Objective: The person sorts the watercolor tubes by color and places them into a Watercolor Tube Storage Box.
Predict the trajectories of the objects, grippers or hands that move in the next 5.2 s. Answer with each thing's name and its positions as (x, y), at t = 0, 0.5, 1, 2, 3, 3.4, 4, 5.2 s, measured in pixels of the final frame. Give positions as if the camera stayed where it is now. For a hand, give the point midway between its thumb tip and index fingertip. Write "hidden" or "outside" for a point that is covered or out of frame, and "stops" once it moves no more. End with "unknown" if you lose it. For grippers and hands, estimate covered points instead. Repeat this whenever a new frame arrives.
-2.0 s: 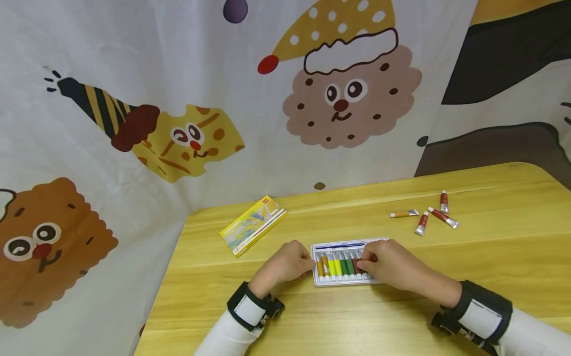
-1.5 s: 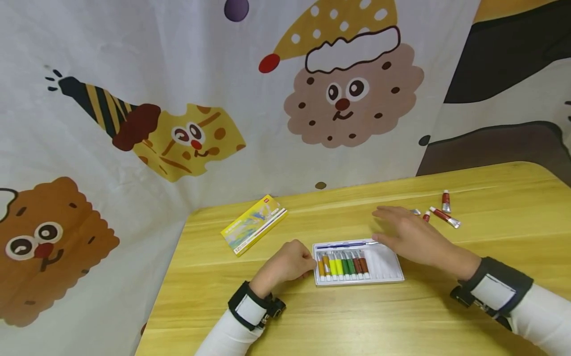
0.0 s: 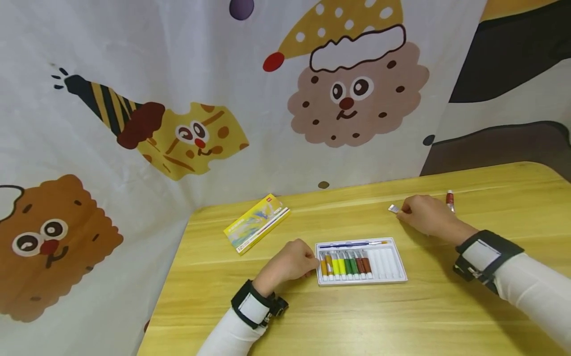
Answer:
ochre paint tube: (399, 211) (392, 215) (387, 236) (372, 261) stops
right hand: (405, 215) (397, 221) (390, 244) (375, 268) (378, 272) (378, 273) (378, 274) (431, 224)

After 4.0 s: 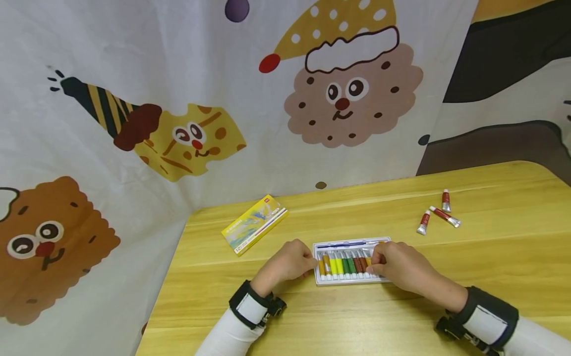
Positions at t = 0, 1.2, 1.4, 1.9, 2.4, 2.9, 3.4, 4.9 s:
red paint tube: (424, 222) (424, 222) (421, 225) (422, 221) (424, 216) (415, 216) (392, 238) (376, 261)
right hand: (375, 273) (427, 223) (431, 224) (437, 225) (430, 223) (411, 222) (387, 244) (382, 271)

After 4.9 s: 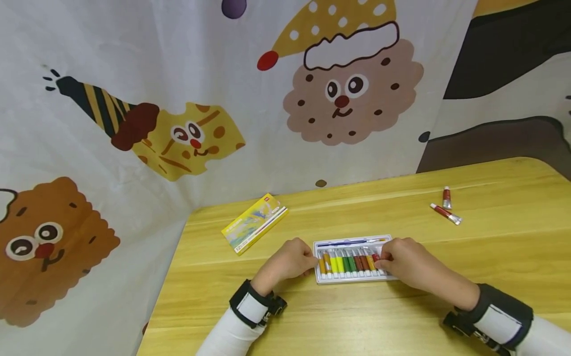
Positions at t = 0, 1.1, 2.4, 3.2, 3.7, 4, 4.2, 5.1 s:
red paint tube: (445, 214) (445, 214) (442, 216) (442, 214) (439, 211) (427, 212) (418, 218) (389, 253)
right hand: (383, 269) (381, 270) (448, 219) (446, 226) (442, 221) (425, 221) (415, 226) (385, 259)

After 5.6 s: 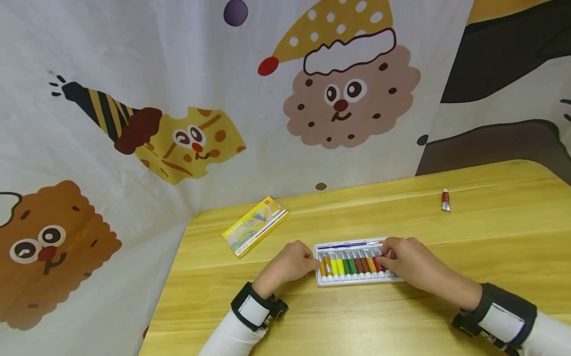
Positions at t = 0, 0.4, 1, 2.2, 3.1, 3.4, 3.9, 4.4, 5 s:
right hand: (383, 262) (388, 267) (390, 271) (391, 266) (449, 203) (454, 205) (456, 205) (457, 209) (444, 211)

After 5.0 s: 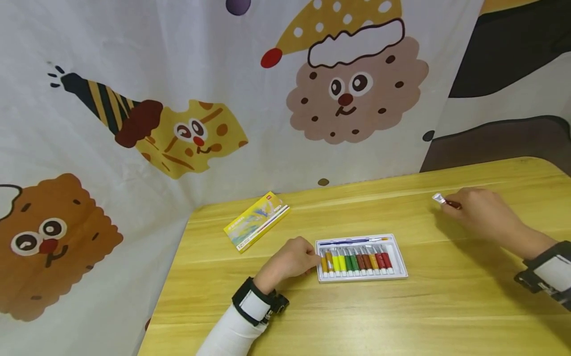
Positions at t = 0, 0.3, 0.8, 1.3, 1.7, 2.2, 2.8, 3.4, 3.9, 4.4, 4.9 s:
red paint tube: (447, 203) (433, 207) (405, 237) (396, 252) (392, 254) (393, 257) stops
left hand: (318, 267) (318, 267) (317, 267) (318, 267) (319, 267) (319, 267) (319, 267) (318, 267) (317, 267) (317, 267) (307, 253)
right hand: (449, 209) (432, 214) (404, 239) (395, 258) (397, 264) (394, 262) (399, 267) (399, 267) (408, 254) (407, 261) (406, 262)

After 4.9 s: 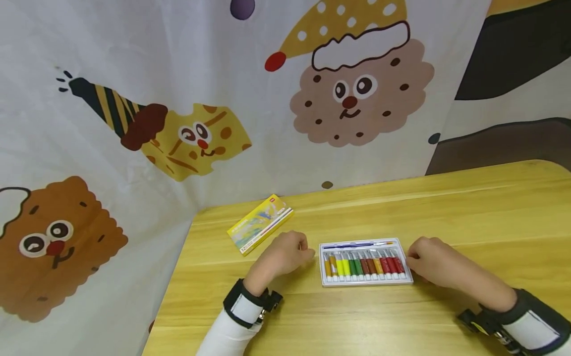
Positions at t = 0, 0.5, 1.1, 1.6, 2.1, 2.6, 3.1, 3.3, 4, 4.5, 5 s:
white plastic paint tray: (365, 263) (365, 263) (367, 262) (381, 259) (391, 248) (400, 243) (399, 242) (399, 242) (393, 243) stops
yellow cardboard paint box: (260, 224) (260, 224) (261, 224) (273, 232) (286, 239) (287, 239) (297, 241) (304, 244) (313, 245) stops
left hand: (310, 256) (271, 227) (256, 235) (262, 240) (274, 245) (258, 237) (267, 252) (271, 252) (281, 252) stops
right hand: (412, 267) (412, 268) (413, 267) (426, 260) (437, 252) (446, 248) (446, 248) (445, 247) (438, 247) stops

